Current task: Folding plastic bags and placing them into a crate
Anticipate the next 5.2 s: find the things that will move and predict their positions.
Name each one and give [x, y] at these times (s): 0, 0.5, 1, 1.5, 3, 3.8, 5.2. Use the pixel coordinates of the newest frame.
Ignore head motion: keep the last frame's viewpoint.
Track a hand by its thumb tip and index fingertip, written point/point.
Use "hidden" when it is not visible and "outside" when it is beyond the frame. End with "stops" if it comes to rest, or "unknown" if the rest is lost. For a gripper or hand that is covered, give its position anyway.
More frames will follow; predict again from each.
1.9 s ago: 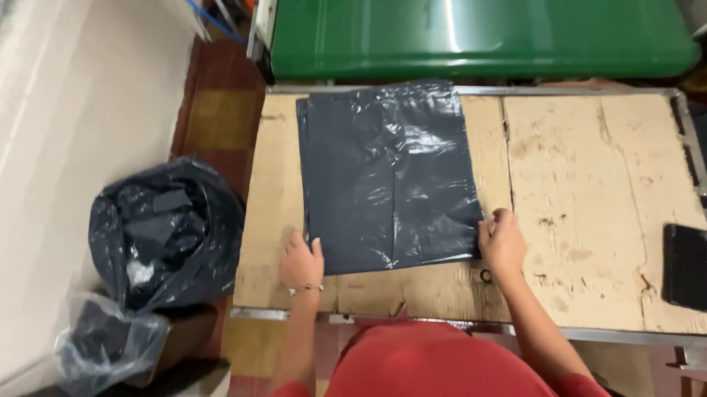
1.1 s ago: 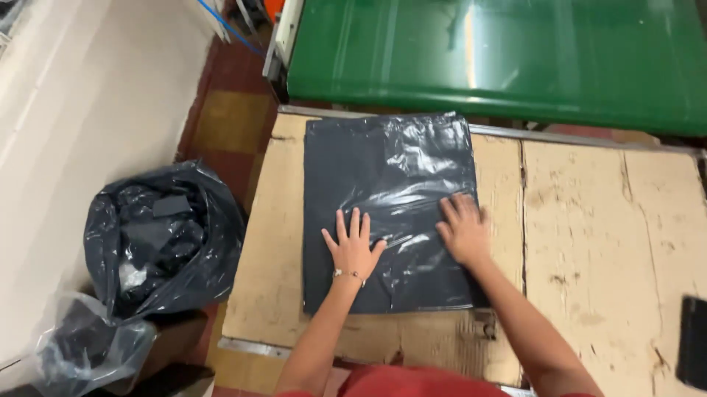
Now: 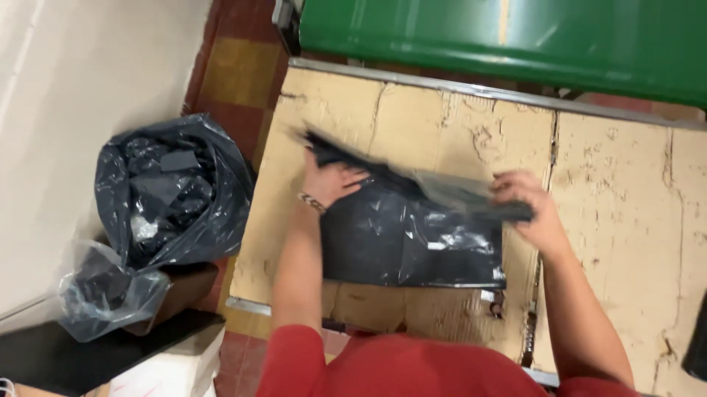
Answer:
dark gray plastic bag stack: [411, 221] [414, 240] [416, 232] [422, 232] [450, 260] outside outside
left hand: [311, 149]/[356, 158] [348, 189]/[332, 173] [387, 177]/[384, 169] [409, 228]/[400, 194] [416, 217]/[398, 201] outside outside
right hand: [493, 215]/[489, 194] [496, 242]/[479, 238] [467, 185]/[470, 176] [399, 224]/[408, 190] [500, 305]/[507, 294] outside outside

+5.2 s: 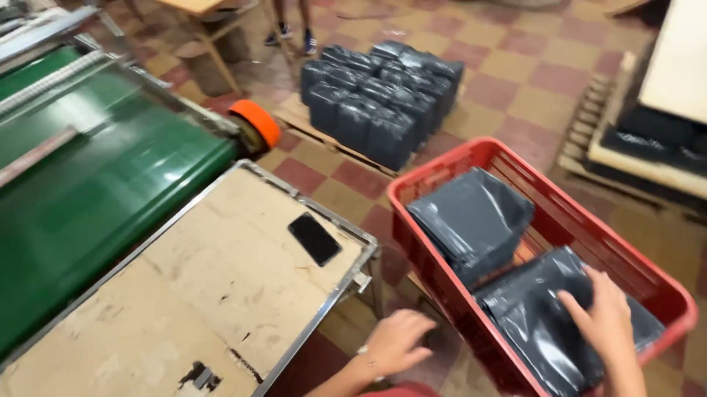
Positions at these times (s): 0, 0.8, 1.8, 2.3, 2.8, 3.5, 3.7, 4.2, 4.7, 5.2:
dark gray plastic bag stack: [558, 322] [396, 262] hidden hidden hidden hidden hidden hidden hidden hidden
left hand: [428, 354]/[431, 327] outside outside outside outside outside outside stops
right hand: [558, 294]/[582, 268] [247, 319]/[238, 304] [225, 309]/[229, 287] [219, 303]/[228, 290] [220, 300]/[223, 282] [211, 302]/[215, 286] [210, 302]/[214, 286] [210, 305]/[216, 287] [219, 304]/[223, 285] [219, 304]/[223, 286]

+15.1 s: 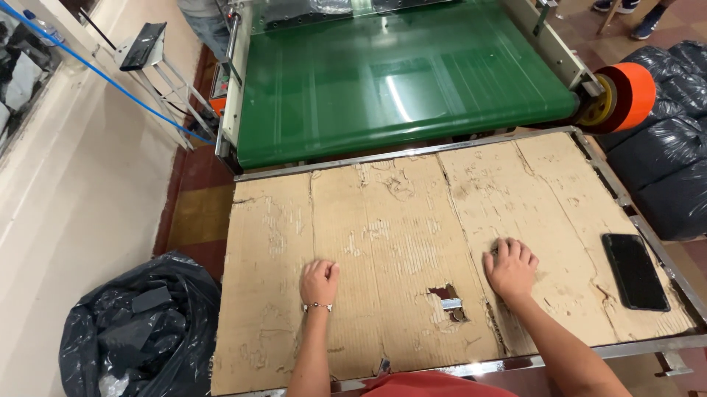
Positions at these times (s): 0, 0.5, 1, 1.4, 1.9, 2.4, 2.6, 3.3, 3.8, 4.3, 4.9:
left hand: [338, 265]/[332, 271] [337, 264]/[332, 270] [362, 280]/[349, 271] [545, 344]/[553, 312] [585, 384]/[597, 380] [576, 385]/[595, 374] [569, 379]/[587, 362] [534, 340]/[547, 312] [509, 379]/[558, 387] [456, 306]/[477, 318] [351, 204]/[349, 207]
right hand: [485, 253]/[499, 239] [485, 253]/[499, 240] [484, 252]/[499, 240] [489, 252]/[504, 239] [484, 256]/[501, 241] [485, 257]/[501, 240] [485, 255]/[501, 240] [484, 255]/[500, 240] [483, 256]/[500, 242] [484, 252]/[499, 240] [485, 212]/[485, 209]

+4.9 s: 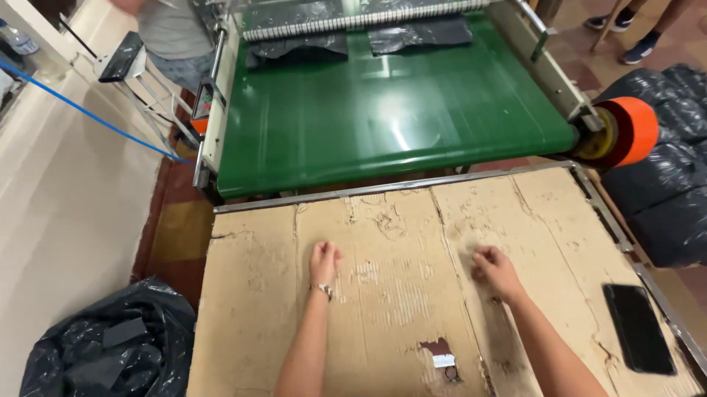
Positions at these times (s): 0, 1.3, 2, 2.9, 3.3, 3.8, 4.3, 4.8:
dark gray plastic bag stack: [296, 40] [296, 40] [296, 276] outside [334, 294] [336, 267] [321, 267] [321, 275]
left hand: [333, 242]/[330, 243] outside outside unknown
right hand: [473, 256]/[474, 251] [417, 297]/[392, 310] [376, 338]/[392, 307] outside [421, 238]/[424, 235] [386, 208]/[393, 206] [418, 324]/[434, 292] [352, 334]/[340, 308]

